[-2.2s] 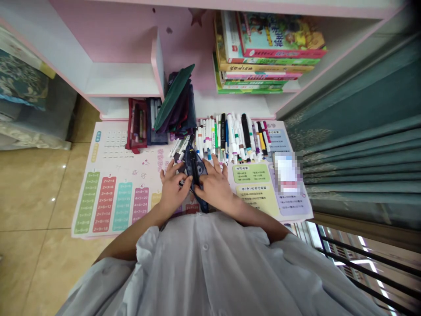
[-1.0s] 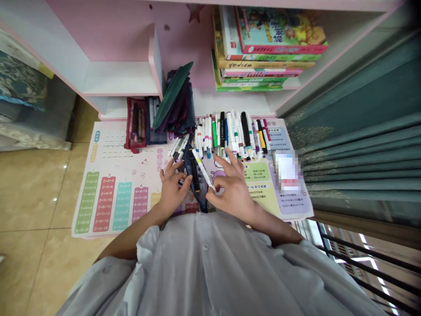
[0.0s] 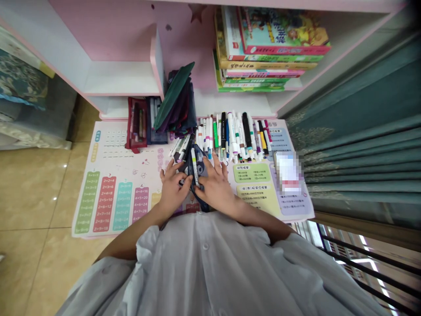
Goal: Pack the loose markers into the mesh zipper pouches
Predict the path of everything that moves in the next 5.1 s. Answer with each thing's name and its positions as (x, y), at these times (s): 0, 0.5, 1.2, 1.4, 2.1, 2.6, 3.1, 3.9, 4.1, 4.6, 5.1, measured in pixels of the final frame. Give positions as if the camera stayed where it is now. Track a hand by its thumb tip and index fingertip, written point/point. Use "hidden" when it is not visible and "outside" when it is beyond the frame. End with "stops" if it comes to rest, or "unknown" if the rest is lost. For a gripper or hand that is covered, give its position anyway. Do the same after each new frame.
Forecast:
white marker with magenta band: hidden hidden (204, 134) (206, 148) (197, 166) (193, 167) stops
white marker with purple band: hidden hidden hidden hidden hidden hidden hidden hidden (205, 133) (206, 161) (197, 171)
right hand: (196, 186)/(200, 185) (206, 147)/(212, 149) (208, 146)/(210, 147) (214, 164)/(217, 172) (201, 181)/(202, 183) (195, 183)/(197, 181) (205, 158)/(208, 162) (200, 151)/(205, 140) (201, 149)/(205, 144) (211, 174)/(215, 184) (199, 182)/(201, 182)

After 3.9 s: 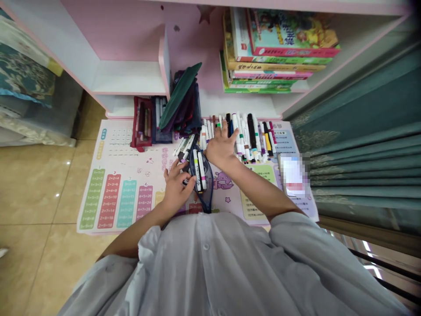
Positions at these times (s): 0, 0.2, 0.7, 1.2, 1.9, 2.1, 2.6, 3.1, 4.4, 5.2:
white marker with purple band: hidden (210, 133) (211, 160) (201, 171) stops
white marker with pale band: hidden hidden hidden hidden hidden (205, 138) (205, 141) (203, 170) stops
white marker with blue band: hidden hidden hidden hidden hidden hidden hidden hidden (205, 139) (210, 154)
right hand: (204, 151)/(209, 140) (205, 149)/(209, 144) (216, 174)/(219, 184) (203, 181)/(205, 182) (206, 163)/(210, 169) (205, 149)/(210, 153) (205, 151)/(208, 154) (209, 186)/(213, 192) (201, 150)/(204, 151) (212, 167)/(217, 174)

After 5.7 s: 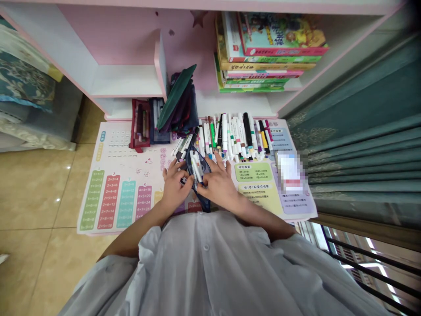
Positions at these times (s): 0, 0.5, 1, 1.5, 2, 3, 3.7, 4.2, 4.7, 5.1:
navy mesh zipper pouch: (199, 179) (201, 178) (201, 178) (201, 178) (201, 178) (201, 178) (185, 188) (182, 181) (192, 172) (196, 169)
white marker: hidden hidden hidden (217, 132) (210, 156) (201, 169) hidden hidden hidden hidden
left hand: (191, 177)/(188, 181) (191, 176)/(188, 181) (191, 176)/(188, 181) (191, 177)/(189, 182) (191, 177)/(189, 181) (191, 177)/(189, 181) (183, 180)/(184, 184) (181, 177)/(179, 180) (178, 180)/(173, 172) (177, 173)/(172, 174)
right hand: (200, 183)/(203, 186) (213, 147)/(218, 154) (214, 139)/(218, 142) (216, 140)/(219, 138) (213, 164)/(217, 173) (215, 169)/(208, 168) (192, 178)/(192, 182) (189, 177)/(191, 182) (209, 168)/(206, 174) (192, 173)/(196, 173)

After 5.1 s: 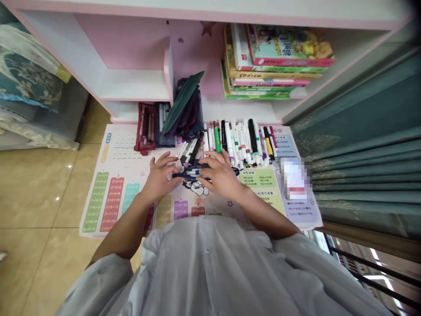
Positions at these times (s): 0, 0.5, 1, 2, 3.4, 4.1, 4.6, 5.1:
right hand: (197, 177)/(201, 178) (184, 175)/(187, 178) (182, 174)/(185, 178) (188, 172)/(189, 177) (193, 171)/(196, 177) (195, 171)/(198, 177) (197, 171)/(200, 177) (199, 172)/(202, 177)

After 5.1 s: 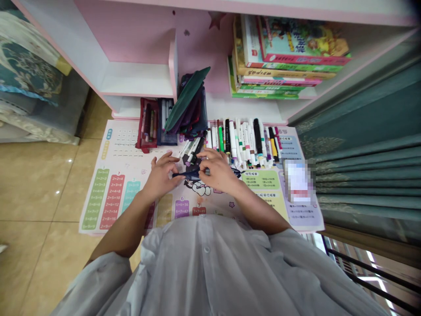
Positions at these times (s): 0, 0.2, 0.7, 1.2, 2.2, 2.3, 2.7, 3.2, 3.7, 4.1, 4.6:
right hand: (201, 172)/(205, 177) (202, 172)/(206, 178) (203, 172)/(208, 176) (205, 170)/(210, 175) (208, 170)/(213, 175) (209, 170)/(214, 174) (211, 170)/(216, 174) (212, 170)/(218, 174) (213, 169)/(218, 174) (215, 168)/(219, 172) (216, 167)/(220, 172)

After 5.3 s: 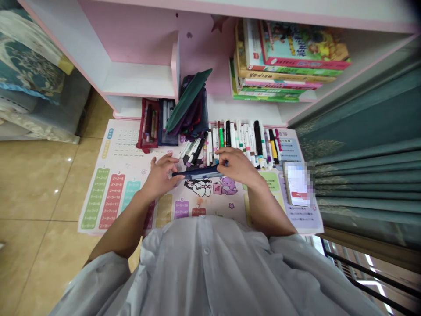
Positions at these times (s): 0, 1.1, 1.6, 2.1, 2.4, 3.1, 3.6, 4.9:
navy mesh zipper pouch: (204, 173) (204, 172) (204, 172) (204, 171) (204, 171) (203, 170) (203, 169) (194, 174)
right hand: (220, 166)/(224, 171) (228, 164)/(232, 169) (230, 163)/(234, 168) (232, 162)/(235, 167) (234, 162)/(236, 166) (237, 159)/(240, 163) (239, 159)/(240, 163) (209, 169)/(210, 173)

